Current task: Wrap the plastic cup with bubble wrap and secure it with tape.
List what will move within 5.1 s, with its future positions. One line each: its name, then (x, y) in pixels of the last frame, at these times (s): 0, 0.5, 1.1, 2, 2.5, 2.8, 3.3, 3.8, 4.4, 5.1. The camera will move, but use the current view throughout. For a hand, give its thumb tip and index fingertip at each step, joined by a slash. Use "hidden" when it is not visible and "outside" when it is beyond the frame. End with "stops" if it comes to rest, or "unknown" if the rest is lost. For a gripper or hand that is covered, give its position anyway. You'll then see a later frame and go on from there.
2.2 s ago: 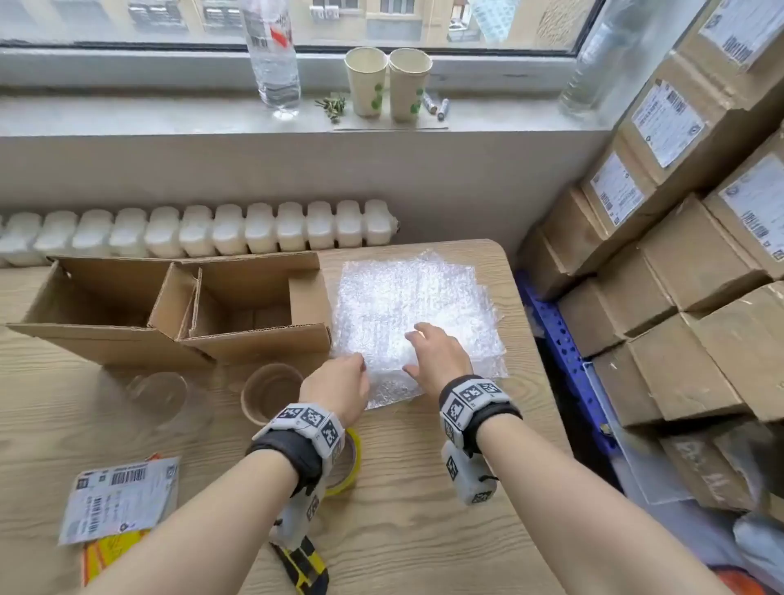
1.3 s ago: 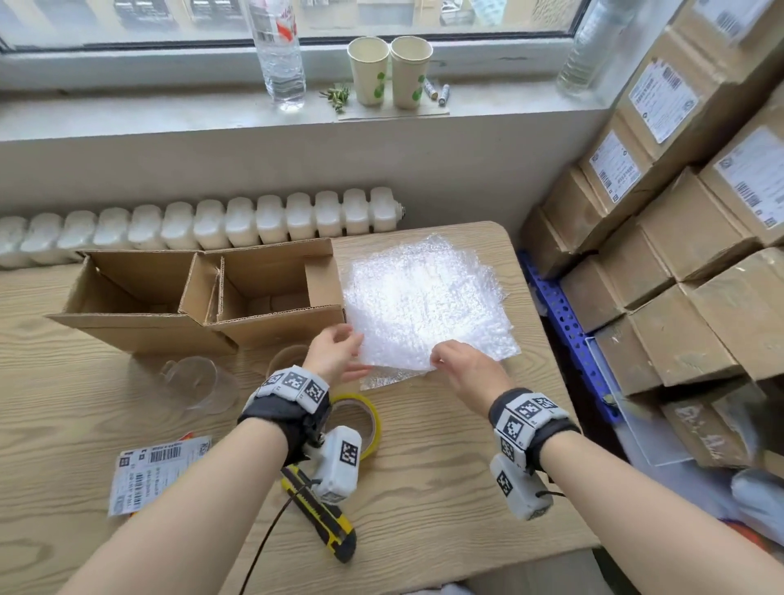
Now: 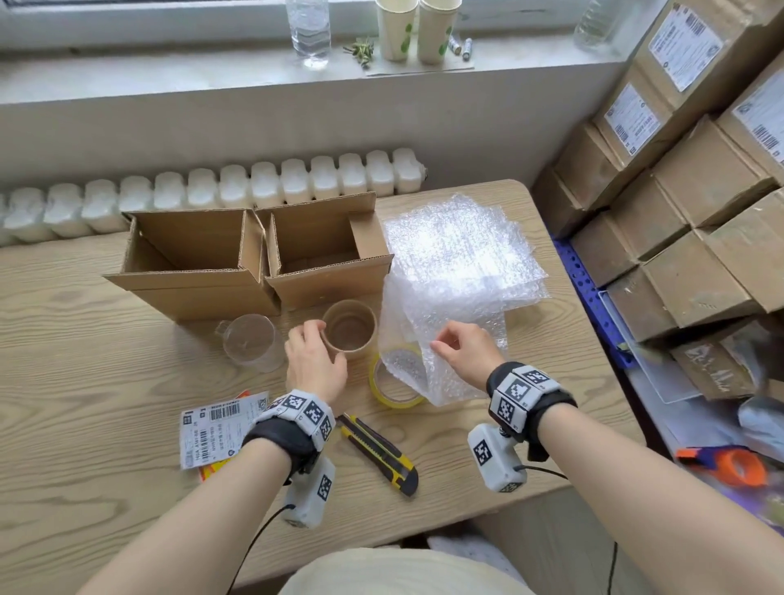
bubble wrap sheet: (437, 326) (441, 331) (437, 335) (467, 304) (453, 311) (444, 324) (439, 354) (439, 357) (421, 361) (457, 365)
beige plastic cup with handle: (349, 329) (349, 329) (335, 336) (404, 341) (419, 329) (419, 334) (415, 326) (426, 322) (421, 342) (461, 366)
left hand: (339, 351)/(323, 326) (360, 359)/(327, 304) (355, 350)/(323, 315) (423, 310)/(384, 343) (412, 310)/(393, 338) (400, 329)/(395, 327) (381, 334)/(394, 319) (406, 331)/(401, 335) (399, 315)/(392, 302) (426, 338)/(429, 344)
right hand: (431, 340)/(437, 347) (426, 348)/(429, 351) (425, 350)/(429, 353) (442, 326)/(433, 317) (426, 334)/(436, 297) (421, 336)/(435, 302) (426, 331)/(435, 310) (441, 327)/(439, 317) (433, 351)/(440, 335) (454, 375)/(467, 364)

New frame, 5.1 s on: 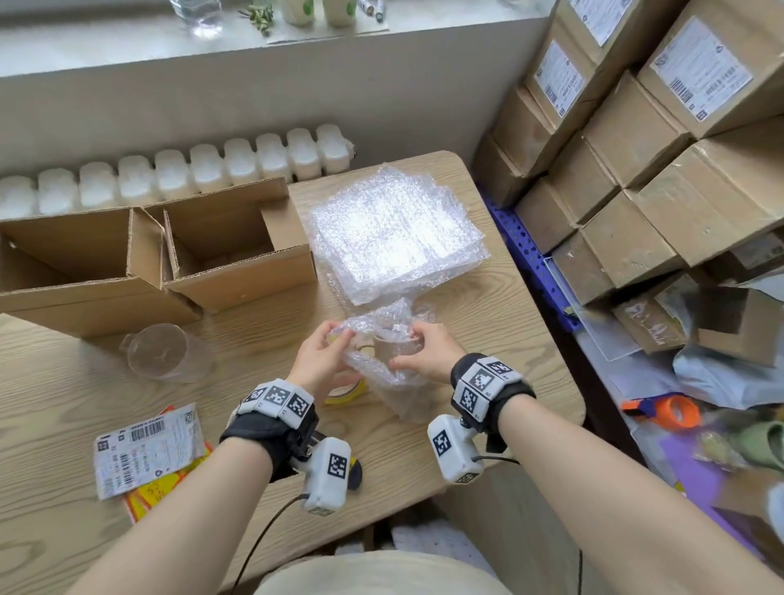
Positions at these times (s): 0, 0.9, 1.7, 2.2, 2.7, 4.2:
bubble wrap sheet: (390, 353) (397, 362) (374, 370) (365, 377) (372, 385) (395, 396)
beige plastic cup with handle: (394, 353) (394, 370) (376, 374) (374, 378) (378, 386) (397, 405)
left hand: (353, 329)/(357, 335) (372, 350)/(362, 349) (306, 354)/(311, 367) (321, 383)/(316, 399) (343, 361)/(340, 352) (350, 421)/(359, 409)
right hand: (388, 364)/(402, 350) (395, 312)/(398, 305) (415, 345)/(409, 326) (378, 362)/(421, 324) (427, 364)/(433, 342) (383, 477)/(406, 376)

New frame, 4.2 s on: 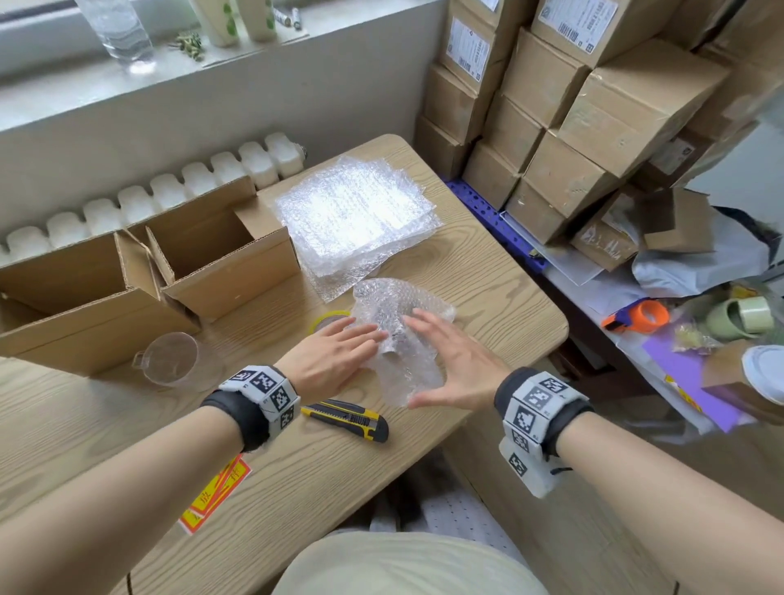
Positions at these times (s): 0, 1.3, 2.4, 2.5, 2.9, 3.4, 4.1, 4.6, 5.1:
bubble wrap sheet: (398, 334) (406, 326) (383, 327) (381, 326) (381, 323) (390, 326) (407, 328) (398, 332) (398, 332)
beige plastic cup with handle: (402, 341) (406, 328) (391, 330) (389, 329) (389, 326) (397, 330) (406, 330) stops
yellow tape roll: (332, 334) (332, 334) (332, 334) (335, 330) (308, 324) (324, 301) (384, 301) (392, 307) (361, 331)
left hand: (364, 367)/(369, 356) (370, 303)/(361, 315) (361, 374)/(347, 361) (346, 364)/(344, 360) (296, 333)/(297, 336) (327, 303)/(321, 313) (364, 317)/(357, 325) (376, 328)/(370, 335) (363, 311)/(347, 323)
right hand: (406, 403)/(402, 315) (446, 303)/(465, 327) (415, 328)/(389, 299) (415, 329)/(388, 299) (411, 324)/(386, 296) (407, 335)/(381, 304) (403, 304)/(385, 302) (396, 304)/(401, 303) (399, 298)/(401, 296)

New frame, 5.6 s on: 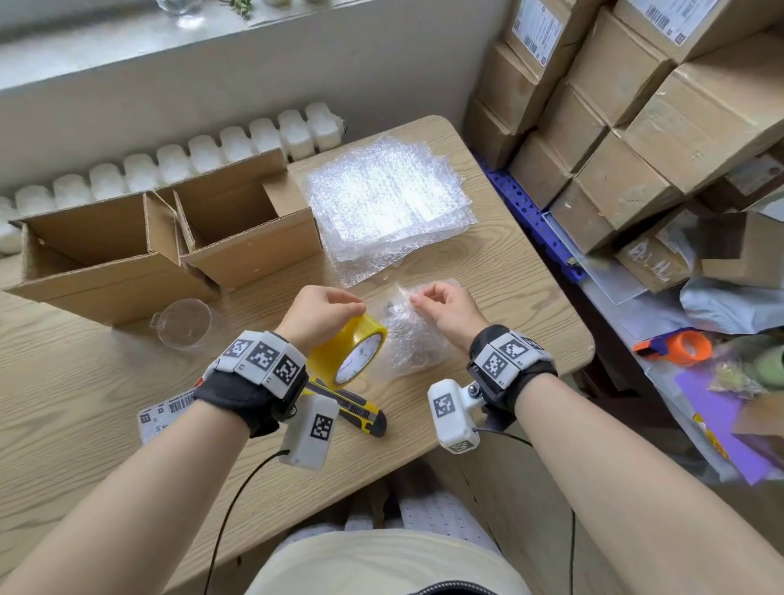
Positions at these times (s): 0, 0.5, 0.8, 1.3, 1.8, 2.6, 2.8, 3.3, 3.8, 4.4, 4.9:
bubble wrap sheet: (410, 331) (411, 332) (407, 329) (403, 335) (396, 340) (407, 341) (408, 341) (404, 342) (397, 344) (394, 338) (392, 339)
beige plastic cup with handle: (414, 334) (414, 334) (409, 331) (406, 335) (399, 339) (411, 341) (412, 341) (407, 340) (400, 342) stops
yellow tape roll: (349, 351) (347, 364) (332, 360) (311, 364) (345, 370) (365, 363) (364, 365) (362, 363) (352, 356) (339, 342) (321, 346)
left hand: (365, 299)/(366, 301) (354, 314)/(364, 316) (329, 314)/(342, 312) (305, 321)/(316, 321) (371, 324)/(366, 332) (382, 316)/(379, 324) (384, 318)/(378, 327) (385, 323)/(378, 329) (374, 322)/(364, 314) (369, 321)/(335, 328) (356, 328)/(349, 326)
right hand: (409, 295)/(414, 301) (400, 343)/(398, 310) (416, 341)/(408, 290) (408, 323)/(427, 330) (398, 334)/(409, 330) (411, 324)/(410, 323) (399, 314)/(410, 320) (411, 328)/(407, 291) (391, 347)/(368, 316) (392, 342)/(383, 317) (393, 343)/(378, 302)

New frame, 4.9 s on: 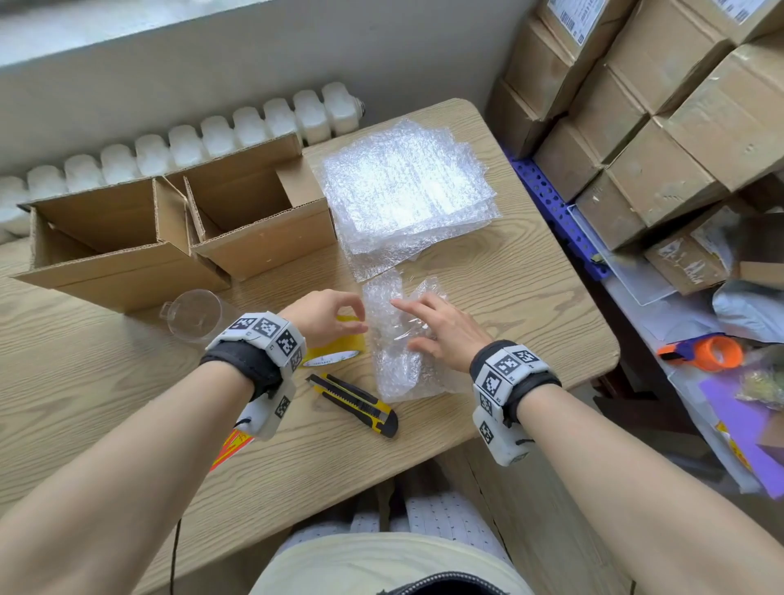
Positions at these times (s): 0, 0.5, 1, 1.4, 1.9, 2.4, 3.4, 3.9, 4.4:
bubble wrap sheet: (408, 340) (388, 346) (398, 345) stops
yellow tape roll: (333, 343) (333, 341) (331, 342) (328, 343) (328, 354) (333, 359) (333, 365) (326, 368) (301, 368)
yellow and black utility knife: (355, 404) (355, 404) (336, 394) (349, 401) (390, 407) (387, 377) (373, 379) (373, 393) (356, 412)
left hand: (370, 327)/(363, 324) (361, 330)/(357, 324) (351, 332)/(352, 323) (352, 333)/(353, 326) (356, 321)/(351, 325) (363, 321)/(355, 327) (355, 335)/(348, 342) (351, 334)/(345, 340) (321, 339)/(308, 343)
right hand: (408, 343)/(394, 299) (384, 360)/(386, 326) (343, 400)/(341, 381) (368, 404)/(362, 390) (377, 407)/(389, 391) (385, 373)/(394, 365) (383, 392)/(383, 381) (379, 402)/(384, 398) (354, 404)/(364, 393)

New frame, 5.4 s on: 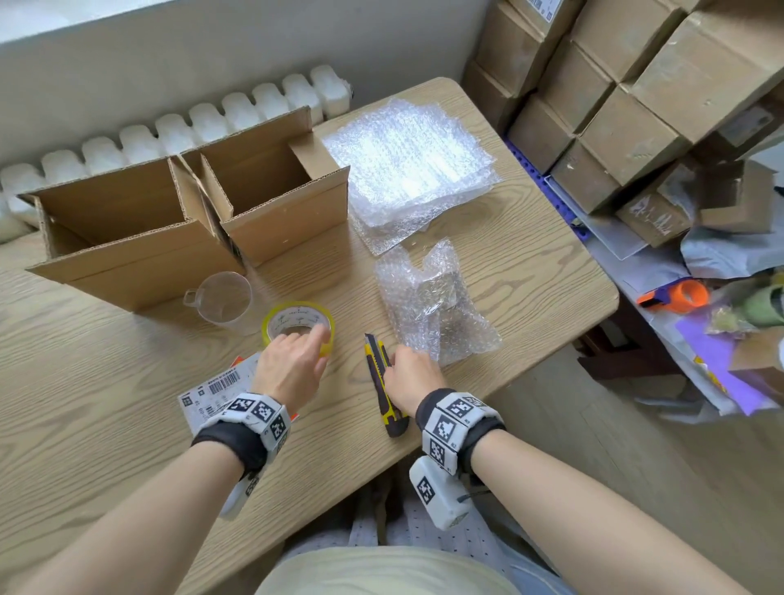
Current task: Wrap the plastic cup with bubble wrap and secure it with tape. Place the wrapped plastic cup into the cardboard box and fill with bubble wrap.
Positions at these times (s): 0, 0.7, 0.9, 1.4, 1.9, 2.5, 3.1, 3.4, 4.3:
bubble wrap sheet: (434, 304) (429, 302) (430, 304) (439, 301) (443, 295) (437, 302) (422, 286) (390, 253) (270, 126)
beige plastic cup with handle: (439, 303) (434, 303) (432, 304) (438, 299) (440, 294) (434, 299) (418, 287) (388, 256) (283, 130)
yellow tape roll: (298, 331) (316, 336) stops
left hand: (321, 373)/(322, 349) (361, 341)/(350, 334) (408, 318)/(403, 294) (425, 311)/(414, 287) (459, 299)/(413, 269) (460, 301)/(398, 278) (422, 279)/(389, 279) (395, 253)/(355, 252) (278, 150)/(260, 101)
right hand: (394, 363)/(394, 364) (425, 309)/(417, 274) (437, 295)/(432, 260) (441, 300)/(429, 255) (444, 290)/(443, 274) (450, 297)/(436, 287) (427, 276)/(421, 241) (399, 246)/(381, 214) (260, 149)/(246, 56)

